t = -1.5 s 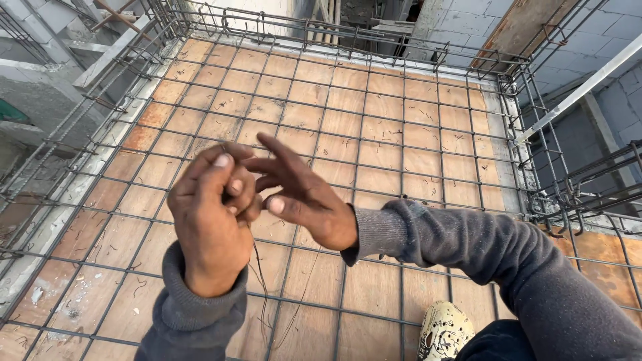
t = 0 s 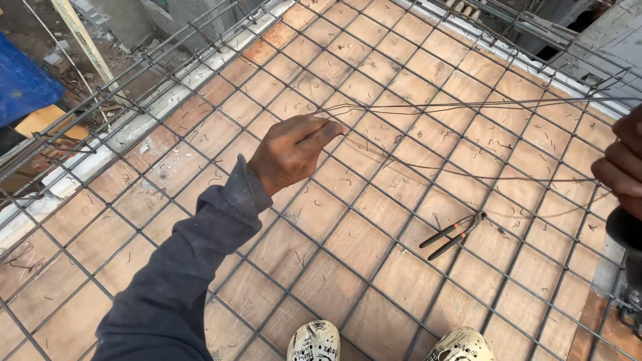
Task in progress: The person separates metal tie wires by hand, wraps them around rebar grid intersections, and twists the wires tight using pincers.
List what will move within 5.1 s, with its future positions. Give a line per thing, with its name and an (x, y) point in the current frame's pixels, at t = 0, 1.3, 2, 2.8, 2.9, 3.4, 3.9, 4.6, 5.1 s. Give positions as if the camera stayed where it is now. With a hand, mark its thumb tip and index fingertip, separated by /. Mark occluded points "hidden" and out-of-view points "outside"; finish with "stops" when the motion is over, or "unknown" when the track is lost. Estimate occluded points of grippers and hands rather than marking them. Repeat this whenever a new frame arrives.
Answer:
thin metal tie wire bundle: (451, 106) (367, 159) (425, 137) (375, 117) (383, 147) (390, 116) (392, 186) (396, 158) (416, 147)
left hand: (330, 139)/(348, 128) (343, 83)/(355, 67) (365, 168)/(365, 174) (374, 127)/(405, 94) (384, 153)/(422, 138) (390, 135)/(404, 106) (390, 201)/(401, 198) (417, 169)/(442, 154) (419, 178)/(419, 167)
right hand: (622, 124)/(623, 140) (395, 211)/(388, 232) (497, 137)/(483, 166) (405, 194)/(402, 212) (444, 159)/(443, 170) (441, 207)/(428, 220) (481, 155)/(487, 170) (428, 194)/(421, 200) (487, 194)/(466, 211)

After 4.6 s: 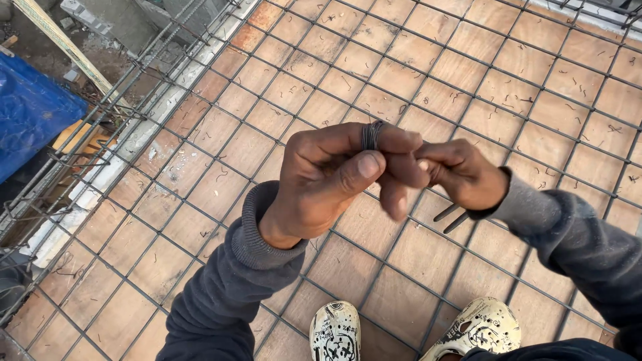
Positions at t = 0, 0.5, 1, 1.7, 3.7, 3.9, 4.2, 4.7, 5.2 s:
thin metal tie wire bundle: (371, 137) (395, 122) (436, 120) (493, 126) (449, 168) (458, 204) (401, 218) (290, 200) (272, 208)
left hand: (374, 153)/(403, 132) (401, 156)/(401, 143) (435, 140)/(460, 107) (489, 156)/(515, 130) (410, 165)/(411, 178) (418, 188)/(407, 208) (345, 203)/(349, 205) (197, 239)/(213, 234) (213, 200)/(205, 208)
right hand: (420, 169)/(415, 176) (477, 165)/(456, 186) (456, 180)/(444, 180) (455, 192)/(458, 156) unknown

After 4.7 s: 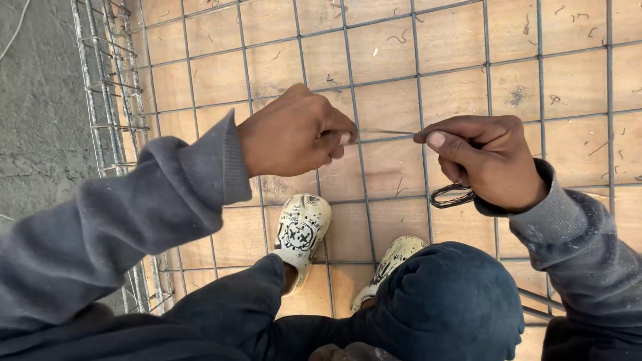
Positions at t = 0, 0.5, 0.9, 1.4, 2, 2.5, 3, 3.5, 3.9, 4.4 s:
thin metal tie wire bundle: (453, 195) (401, 144) (382, 150) (367, 126) (363, 122) (350, 124) (328, 108) (361, 92) (369, 74) (394, 127)
left hand: (338, 133)/(351, 138) (367, 80)/(352, 77) (333, 93)/(344, 87) (333, 83)/(338, 63) (346, 90)/(345, 84) (346, 96)/(353, 87) (348, 88)/(349, 74) (355, 92)/(361, 90) (318, 56)/(324, 46) (301, 82)/(303, 70)
right hand: (435, 139)/(423, 139) (417, 92)/(409, 99) (405, 124)/(398, 124) (378, 102)/(371, 104) (369, 93)/(361, 96) (363, 104)/(358, 103) (354, 87)/(359, 89) (349, 100)/(346, 107) (344, 104)/(345, 84) (360, 98)/(365, 109)

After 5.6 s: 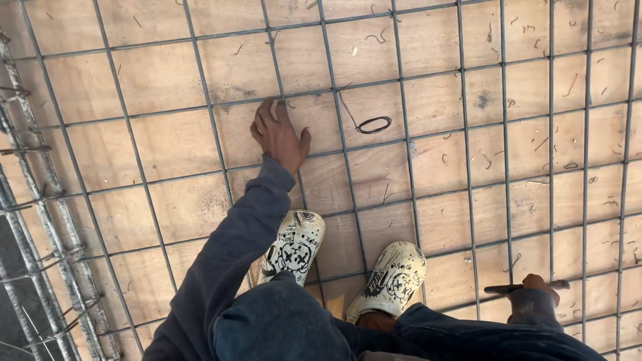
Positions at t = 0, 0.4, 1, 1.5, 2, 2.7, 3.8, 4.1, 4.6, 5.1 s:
thin metal tie wire bundle: (372, 124) (372, 124) (372, 124) (372, 124) (372, 124) (372, 124) (384, 114) (390, 108) (357, 125) (365, 114)
pincers with black and orange handles: (532, 288) (484, 213) (371, 160) (369, 251) (350, 204) (339, 183) (379, 91) (374, 87) (369, 103) (371, 83)
left hand: (305, 133)/(277, 105) (290, 132)/(247, 96) (301, 133)/(248, 96) (350, 182)/(347, 165) (305, 161)/(270, 114) (299, 159)/(259, 113) (358, 104)/(355, 106) (357, 102)/(358, 103) (327, 108)/(356, 104) (330, 106)/(319, 91)
right hand: (515, 262)/(519, 265) (493, 242)/(486, 237) (370, 185)/(376, 185) (356, 277)/(359, 276) (354, 238)/(346, 229) (362, 206)/(362, 204) (409, 115)/(414, 98) (414, 94)/(417, 84) (384, 128)/(389, 123) (390, 94)/(396, 88)

